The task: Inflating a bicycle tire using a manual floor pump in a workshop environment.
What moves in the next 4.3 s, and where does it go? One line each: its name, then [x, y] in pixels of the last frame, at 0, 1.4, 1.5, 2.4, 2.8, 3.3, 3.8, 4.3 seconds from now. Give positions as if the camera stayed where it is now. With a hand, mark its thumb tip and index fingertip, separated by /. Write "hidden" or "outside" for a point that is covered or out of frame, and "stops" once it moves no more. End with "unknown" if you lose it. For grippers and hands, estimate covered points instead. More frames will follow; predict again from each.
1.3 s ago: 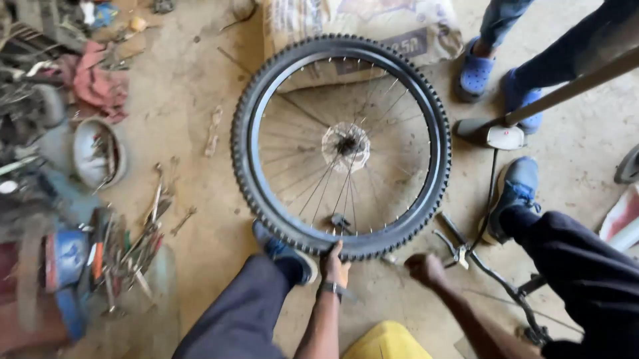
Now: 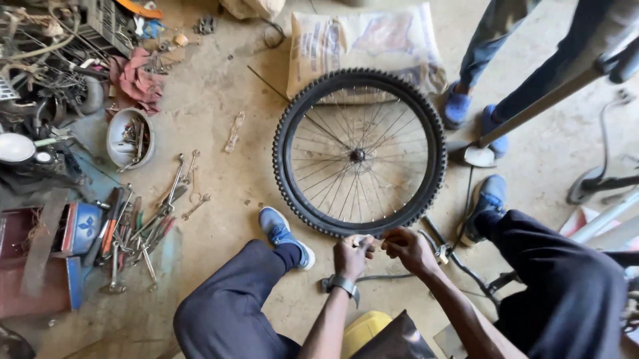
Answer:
bicycle wheel with knobby tire: [358, 154] [358, 154] [358, 154] [358, 154] [358, 154] [358, 154] [371, 170] [371, 169]
small whitish wrapping strip: [369, 240] [385, 259] [389, 260] [382, 285] [362, 252] [351, 241] stops
left hand: [370, 238]/[371, 242] [360, 246]/[361, 253] [366, 252]/[366, 255] [388, 279]/[385, 280] [362, 252]/[363, 253] [348, 244]/[347, 245] [351, 247]/[349, 248] [353, 247]/[352, 245]
right hand: [381, 247]/[382, 239] [412, 266]/[412, 267] [421, 264]/[419, 265] [388, 290]/[390, 284] [372, 257]/[369, 253] [355, 235]/[354, 234] [354, 238]/[354, 239] [356, 241]/[357, 241]

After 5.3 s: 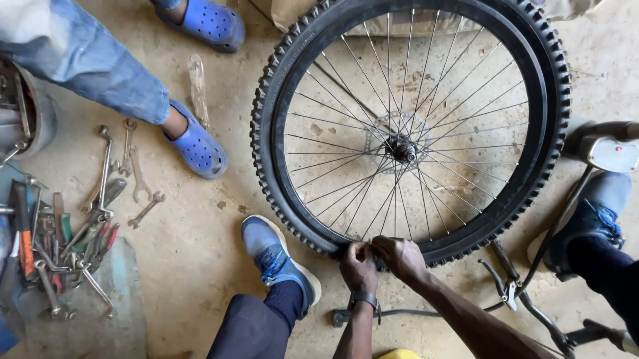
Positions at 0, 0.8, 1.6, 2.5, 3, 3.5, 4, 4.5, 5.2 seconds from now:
small whitish wrapping strip: [367, 244] [368, 242] [368, 249] [374, 256] [358, 236] [359, 251] [364, 253] stops
floor pump hose with nozzle: [502, 302] [502, 302] [502, 302] [502, 302] [502, 302] [504, 329] [527, 331] [526, 323] [533, 319]
left hand: [368, 246]/[368, 246] [373, 252]/[370, 248] [370, 253]/[370, 250] [378, 253]/[374, 253] [364, 241]/[362, 238] [366, 257]/[366, 253] stops
right hand: [375, 249]/[373, 248] [374, 242]/[374, 239] [376, 253]/[375, 249] [385, 277]/[384, 268] [395, 312]/[390, 300] [352, 345]/[349, 332] [384, 262]/[379, 240] [379, 253]/[373, 235] [375, 244]/[375, 235]

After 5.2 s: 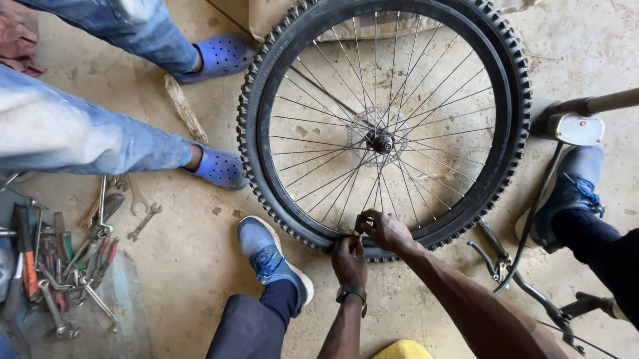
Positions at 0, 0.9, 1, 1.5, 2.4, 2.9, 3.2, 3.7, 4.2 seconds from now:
bicycle wheel with knobby tire: [383, 130] [383, 125] [369, 132] [360, 133] [427, 204] [392, 208] [437, 203] [529, 212] [475, 223]
small whitish wrapping strip: [358, 238] [343, 261] stops
floor pump hose with nozzle: [509, 276] [518, 273] [513, 276] [528, 297] outside outside outside outside outside
left hand: [359, 244]/[358, 240] [277, 190]/[262, 186] [250, 189]/[236, 189] [238, 144]/[222, 149] [440, 325]/[390, 280] outside outside/[446, 325] outside [438, 328]/[394, 321]
right hand: [362, 228]/[361, 220] [359, 230]/[358, 220] [353, 232]/[353, 222] [362, 240]/[355, 228] [363, 301]/[358, 299] [361, 302]/[355, 300] [368, 296]/[360, 285] [381, 300]/[373, 295] [414, 320]/[401, 312]

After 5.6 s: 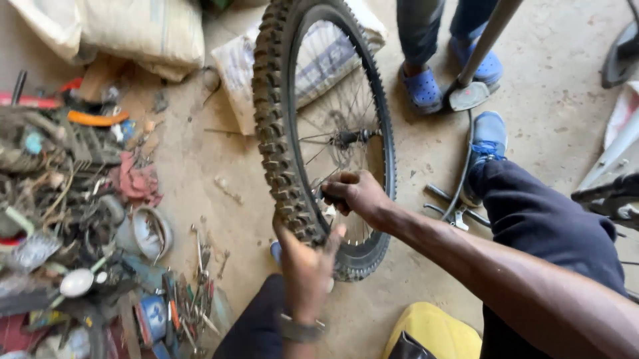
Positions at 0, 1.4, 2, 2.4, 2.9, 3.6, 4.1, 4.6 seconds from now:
bicycle wheel with knobby tire: [329, 138] [321, 144] [321, 144] [323, 144] [323, 143] [327, 144] [324, 145] [321, 149]
floor pump hose with nozzle: [455, 199] [441, 196] [444, 195] stops
left hand: [343, 229]/[292, 202] [310, 224]/[284, 208] [312, 225]/[286, 207] [312, 224]/[287, 206] [314, 226]/[288, 208] [304, 212]/[288, 217] [298, 214]/[287, 227] [291, 235]/[279, 238]
right hand: [325, 188]/[322, 194] [311, 185]/[310, 200] [312, 186]/[307, 193] [312, 186]/[307, 192] [313, 186]/[308, 195] [313, 191]/[308, 196] [311, 195]/[307, 198] [306, 210]/[304, 212]

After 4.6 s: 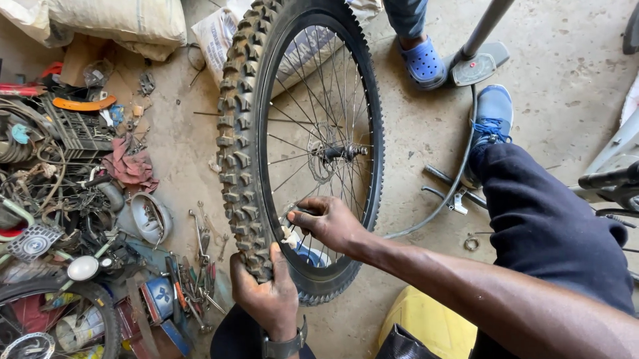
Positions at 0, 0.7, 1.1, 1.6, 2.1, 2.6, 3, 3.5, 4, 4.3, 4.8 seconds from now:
bicycle wheel with knobby tire: [305, 150] [299, 154] [297, 155] [298, 156] [298, 157] [291, 158] [286, 174] [280, 187] [284, 191] [286, 190] [290, 193]
floor pump hose with nozzle: [444, 202] [434, 198] [431, 199] [430, 199] [429, 202] [425, 202] [408, 237] [405, 239] [401, 248] [400, 255] [407, 252]
left hand: [274, 248]/[260, 251] [267, 263]/[245, 258] [265, 264]/[244, 258] [270, 265]/[247, 258] [269, 264]/[247, 258] [270, 255]/[248, 251] [276, 247]/[249, 249] [275, 253]/[250, 251] [278, 248]/[253, 246] [285, 247]/[255, 244] [287, 247]/[256, 246]
right hand: [290, 218]/[290, 218] [284, 231]/[286, 223] [282, 232]/[282, 226] [283, 232]/[282, 230] [283, 232]/[281, 229] [281, 224]/[280, 223] [287, 216]/[283, 224] [296, 212]/[294, 212] [299, 211]/[295, 215] [304, 209]/[298, 212] [304, 207]/[299, 209]

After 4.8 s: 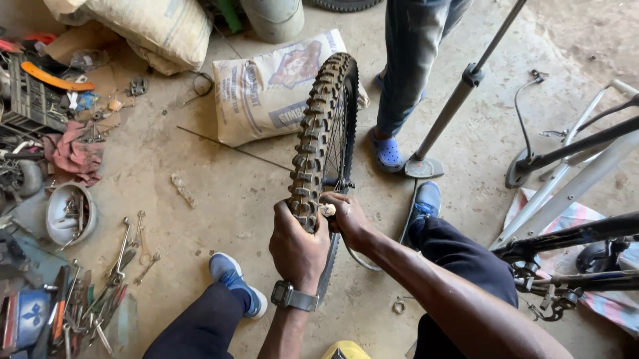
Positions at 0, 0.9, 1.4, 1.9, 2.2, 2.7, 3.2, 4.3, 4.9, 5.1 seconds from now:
bicycle wheel with knobby tire: [326, 177] [331, 176] [333, 176] [339, 175] [340, 174] [339, 171] [339, 171] [343, 175] [348, 170] [345, 170]
floor pump hose with nozzle: [399, 244] [396, 269] [389, 270] [392, 269] [394, 267] [394, 267] [393, 265] [404, 265] [410, 255] [411, 256]
left hand: [318, 215]/[296, 206] [327, 210]/[301, 206] [331, 206]/[305, 204] [335, 204]/[308, 196] [336, 202]/[310, 198] [334, 202]/[310, 199] [332, 201]/[309, 194] [346, 200]/[320, 188] [326, 205]/[320, 190] [324, 206]/[321, 192]
right hand: [324, 198]/[317, 201] [330, 201]/[320, 203] [332, 196]/[320, 193] [336, 194]/[323, 192] [336, 193]/[324, 195] [337, 191]/[324, 190] [336, 192]/[322, 191] [339, 189]/[329, 190] stops

